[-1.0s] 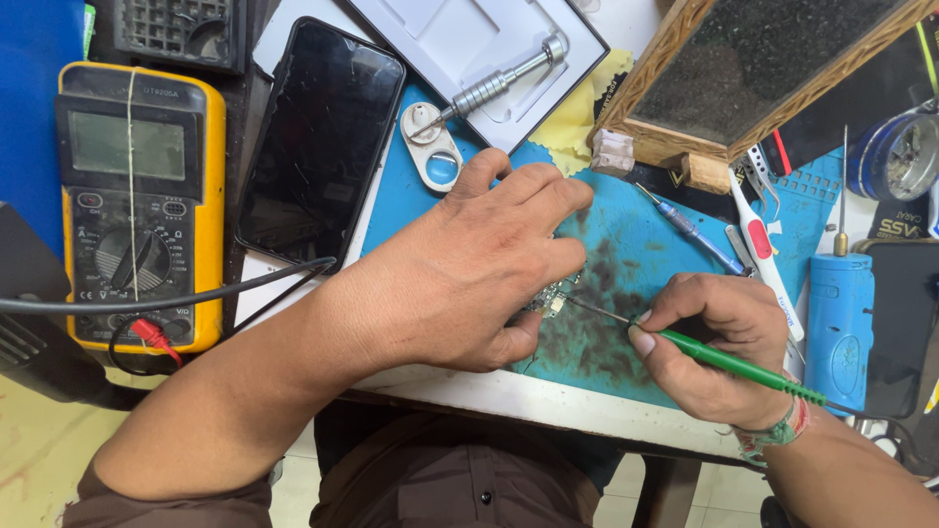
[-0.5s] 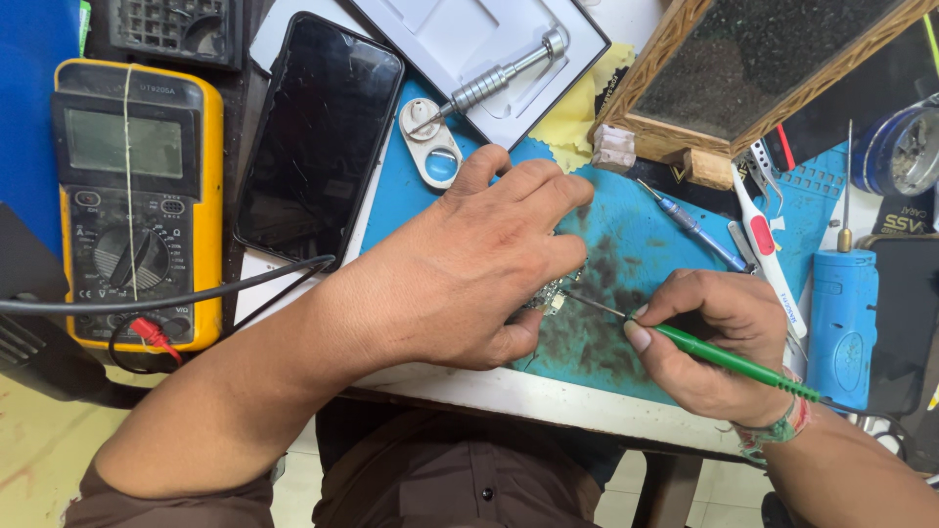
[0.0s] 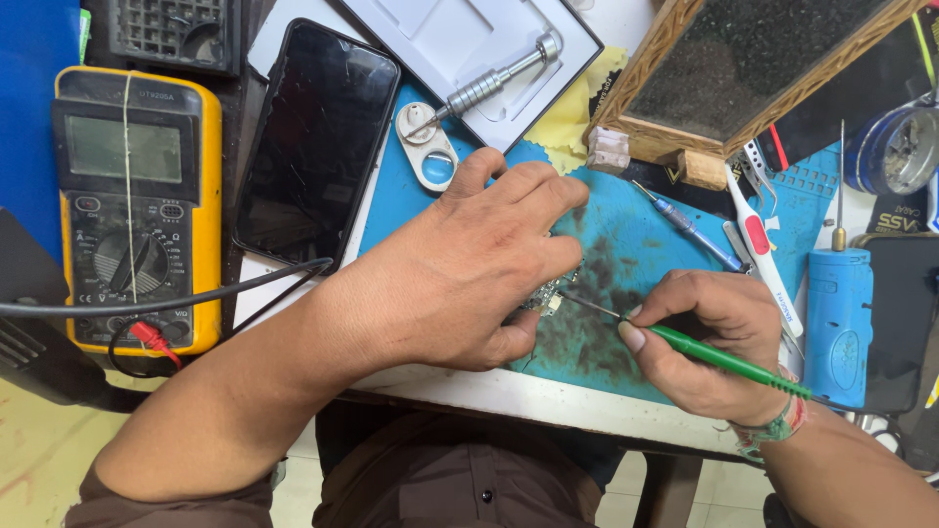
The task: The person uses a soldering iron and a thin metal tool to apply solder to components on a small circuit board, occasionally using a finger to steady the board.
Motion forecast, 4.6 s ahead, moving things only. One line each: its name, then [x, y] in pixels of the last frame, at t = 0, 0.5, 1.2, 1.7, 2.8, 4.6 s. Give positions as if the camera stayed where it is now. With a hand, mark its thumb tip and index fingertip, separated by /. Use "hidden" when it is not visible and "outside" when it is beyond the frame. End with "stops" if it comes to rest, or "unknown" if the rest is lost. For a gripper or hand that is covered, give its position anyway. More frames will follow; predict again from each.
green soldering iron: [687, 345] [686, 343] [720, 340] [710, 336] [715, 339] outside
small circuit board: [550, 292] [550, 290] [567, 293] [627, 285] [588, 277] [569, 282]
left hand: [524, 322]/[542, 270] [522, 320]/[543, 265] [556, 322]/[577, 271] [605, 353]/[658, 340] [555, 305]/[588, 255] [547, 328]/[556, 257]
right hand: [634, 329]/[646, 327] [634, 329]/[644, 325] [661, 321]/[673, 321] [656, 313]/[669, 314] [666, 318]/[677, 321] outside

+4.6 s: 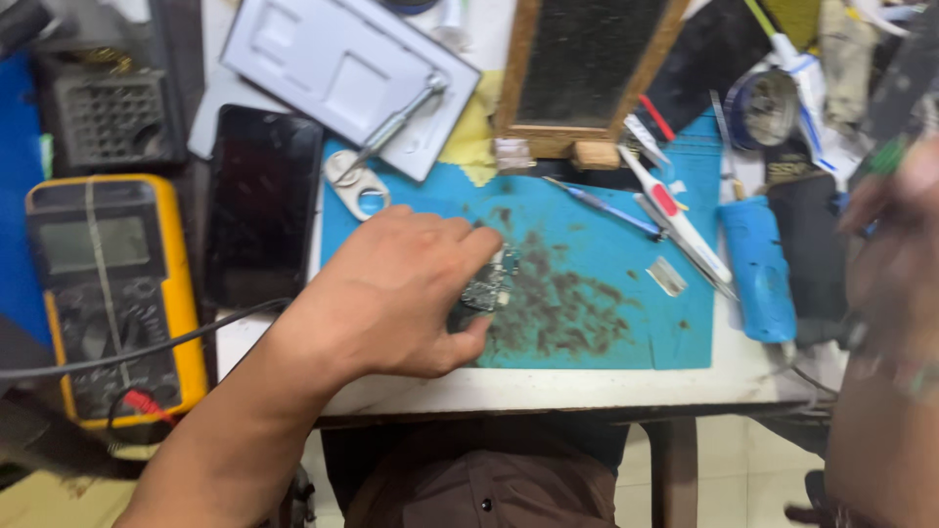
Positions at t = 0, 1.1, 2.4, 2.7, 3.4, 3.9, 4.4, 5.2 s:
green soldering iron: [883, 158] [612, 317] [644, 276] [620, 315] [603, 326] stops
left hand: [480, 326]/[473, 263] [461, 320]/[456, 275] [466, 326]/[439, 267] [450, 323]/[444, 269] stops
right hand: [868, 224]/[866, 215] [573, 316]/[581, 304] [599, 280]/[603, 268] [582, 315]/[589, 305] [560, 322]/[571, 313] stops

